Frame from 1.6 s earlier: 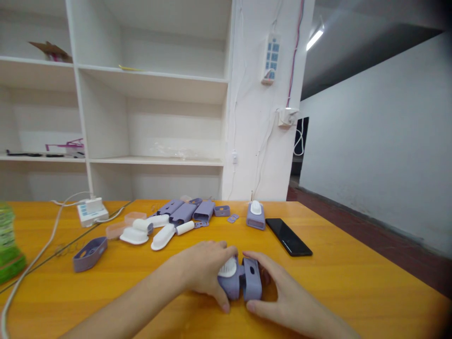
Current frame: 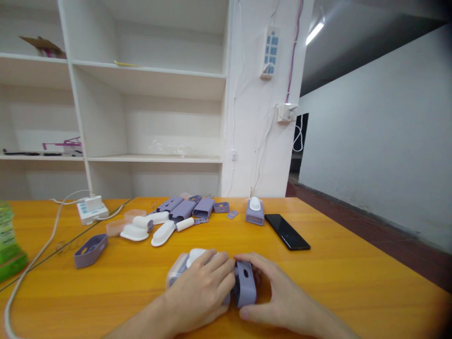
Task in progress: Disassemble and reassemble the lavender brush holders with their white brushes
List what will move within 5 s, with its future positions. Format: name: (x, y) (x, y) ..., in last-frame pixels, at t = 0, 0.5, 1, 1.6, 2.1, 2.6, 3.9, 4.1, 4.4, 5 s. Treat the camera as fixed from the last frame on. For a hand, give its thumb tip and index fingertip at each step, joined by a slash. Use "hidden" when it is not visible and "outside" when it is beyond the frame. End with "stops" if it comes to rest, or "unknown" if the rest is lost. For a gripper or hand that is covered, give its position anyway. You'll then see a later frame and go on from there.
lavender holder with white brush: (196, 270) (197, 271) (209, 278) (208, 278) (209, 279) (209, 278) (248, 249) (247, 246) (283, 210) (297, 206)
lavender end cap: (245, 283) (243, 282) (243, 280) (241, 280) (241, 280) (241, 281) (258, 270) (254, 266) (294, 225) (305, 215)
left hand: (231, 302)/(232, 282) (231, 302)/(236, 280) (208, 314)/(211, 244) (202, 305)/(201, 255) (203, 306)/(203, 256) (205, 305)/(203, 258) (200, 273)/(209, 241) (200, 274)/(210, 242) (198, 276)/(208, 244) (286, 252)/(282, 227)
right hand: (248, 317)/(238, 257) (245, 313)/(238, 258) (245, 315)/(236, 257) (242, 313)/(236, 256) (240, 316)/(237, 255) (241, 315)/(236, 256) (247, 271)/(255, 244) (248, 266)/(253, 237) (284, 219)/(296, 203) (296, 210)/(308, 201)

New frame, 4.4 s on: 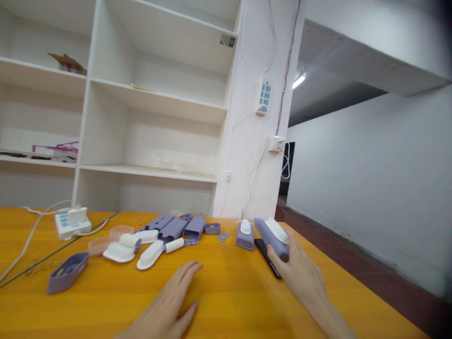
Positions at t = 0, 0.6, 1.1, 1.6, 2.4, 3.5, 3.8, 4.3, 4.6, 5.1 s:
lavender holder with white brush: (272, 235) (284, 231) (232, 222) (226, 229) (231, 228) stops
lavender end cap: (282, 250) (292, 241) hidden hidden hidden (234, 241) stops
small lavender slotted plate: (223, 236) (223, 236) (221, 236) (210, 243) (201, 277) (200, 281) stops
white lint roller: (174, 245) (174, 245) (174, 245) (174, 245) (174, 245) (173, 274) (173, 286) (170, 288) (173, 283) (172, 280)
lavender holder body: (194, 228) (194, 228) (194, 228) (194, 228) (194, 228) (194, 228) (194, 228) (194, 228) (194, 228) (192, 255)
small lavender ribbed insert: (191, 242) (191, 242) (191, 242) (191, 242) (191, 242) (191, 242) (191, 242) (191, 242) (191, 242) (183, 267)
left hand: (188, 305)/(200, 268) (274, 279)/(271, 252) (217, 251)/(220, 232) (221, 261)/(221, 254) (194, 286)/(202, 266) (185, 283)/(190, 261) (187, 290)/(187, 260) (174, 295)/(177, 289) (180, 286)/(180, 285) (176, 277)/(182, 270)
right hand: (273, 245)/(283, 229) (284, 236)/(294, 227) (231, 227)/(243, 217) (224, 239)/(235, 225) (231, 243)/(227, 229) (178, 216)/(181, 211) (220, 231)/(217, 237) (216, 260)/(210, 257) (210, 256)/(194, 240) (192, 274)/(185, 243)

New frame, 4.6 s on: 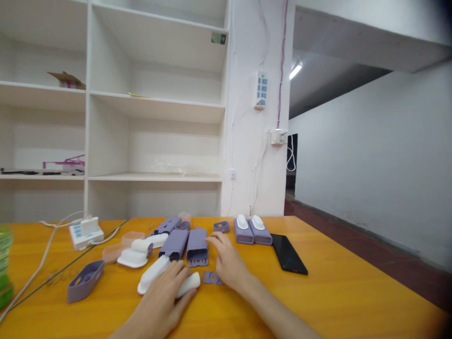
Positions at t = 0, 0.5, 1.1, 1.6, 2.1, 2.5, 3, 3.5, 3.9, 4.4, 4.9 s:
white lint roller: (189, 283) (187, 281) (185, 277) (194, 276) (199, 287) (201, 292) (201, 292) (201, 293) (202, 290) (201, 295) (204, 294)
lavender holder body: (197, 244) (204, 255) (212, 258) (217, 285) (217, 292) (217, 293) stops
left hand: (196, 286)/(196, 285) (191, 278)/(196, 271) (190, 277)/(194, 266) (193, 262)/(194, 266) (202, 269)/(202, 274) (204, 273)/(207, 279) (208, 276)/(211, 282) (208, 277)/(211, 285) (210, 283)/(205, 274) (211, 287)/(207, 292) (214, 289)/(208, 291)
right hand: (223, 255)/(205, 239) (206, 274)/(196, 244) (203, 280)/(207, 247) (197, 338)/(208, 269) outside/(206, 270) (197, 338)/(205, 270) (198, 335)/(205, 272) (198, 332)/(206, 271) (200, 319)/(208, 274) (201, 320)/(206, 273) (201, 324)/(208, 274)

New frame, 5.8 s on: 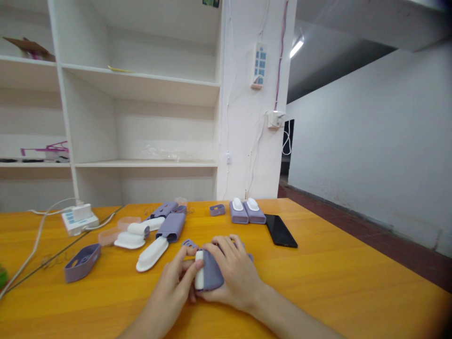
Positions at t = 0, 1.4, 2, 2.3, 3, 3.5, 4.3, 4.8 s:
white lint roller: (200, 269) (201, 275) (199, 306) (195, 309) (205, 271) (258, 213) (236, 225) (220, 263)
lavender holder body: (214, 270) (217, 273) (218, 295) (214, 288) (222, 272) (270, 220) (250, 229) (237, 264)
left hand: (204, 260)/(201, 260) (204, 261)/(198, 265) (202, 308)/(206, 254) (202, 323)/(209, 245) (200, 271)/(201, 237) (188, 245)/(184, 239) (162, 234)/(162, 232) (116, 232)/(121, 217)
right hand: (197, 295)/(201, 250) (201, 301)/(200, 252) outside/(195, 275) outside/(195, 287) (204, 302)/(205, 247) (244, 227)/(261, 199) (232, 241)/(240, 210) (225, 299)/(218, 243)

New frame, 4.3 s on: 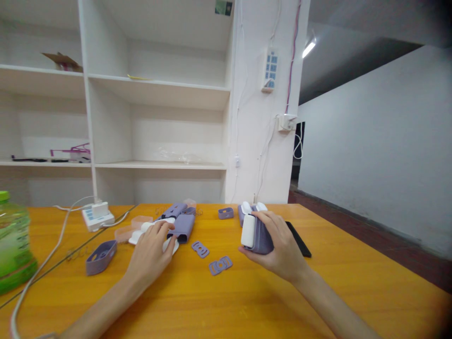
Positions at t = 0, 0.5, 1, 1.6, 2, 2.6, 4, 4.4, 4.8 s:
white lint roller: (249, 231) (233, 268) (222, 296) (223, 267) (215, 282) (210, 283) (209, 284) (210, 282) (199, 270)
lavender holder body: (263, 235) (249, 271) (235, 296) (237, 269) (230, 284) (225, 284) (224, 288) (224, 286) (221, 279)
translucent pink cover: (124, 234) hidden hidden (189, 240) (204, 283) (205, 282) (210, 287) (209, 285) (197, 272)
left hand: (175, 235)/(175, 233) (132, 231)/(136, 216) (131, 228)/(130, 221) (187, 242)/(187, 222) (206, 261)/(205, 250) (212, 261)/(206, 256) (219, 269)/(209, 269) (219, 268)/(212, 267) (210, 253)/(212, 258)
right hand: (244, 247)/(252, 215) (238, 305)/(230, 248) (230, 337)/(221, 276) (224, 300)/(224, 248) (215, 330)/(213, 265) (208, 323)/(212, 240) (201, 338)/(209, 241) (202, 334)/(206, 244) (222, 315)/(216, 263)

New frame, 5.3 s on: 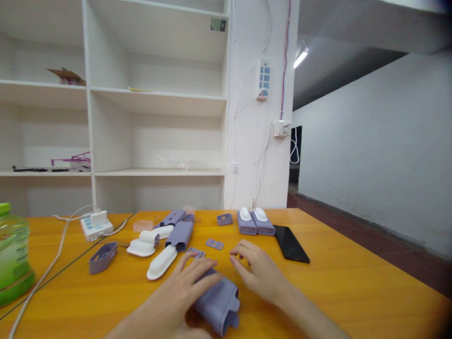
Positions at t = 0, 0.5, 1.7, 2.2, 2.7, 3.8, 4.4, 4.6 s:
lavender holder body: (217, 299) (208, 292) stops
translucent pink cover: (192, 269) (189, 259) stops
lavender oval end cap: (103, 257) (103, 257) hidden hidden (121, 229) (210, 275) (206, 283) (208, 283)
left hand: outside/(227, 281) (199, 287)/(205, 244) (114, 253)/(131, 237) (115, 246)/(119, 247) (126, 233)/(128, 233) (214, 279)/(213, 247) (204, 302)/(204, 277) (212, 301)/(209, 275)
right hand: (232, 258)/(229, 261) (228, 265)/(221, 265) (230, 268)/(220, 265) (229, 270)/(219, 266) (229, 270)/(220, 267) (221, 272)/(215, 265) (224, 271)/(214, 265) (222, 275)/(216, 275)

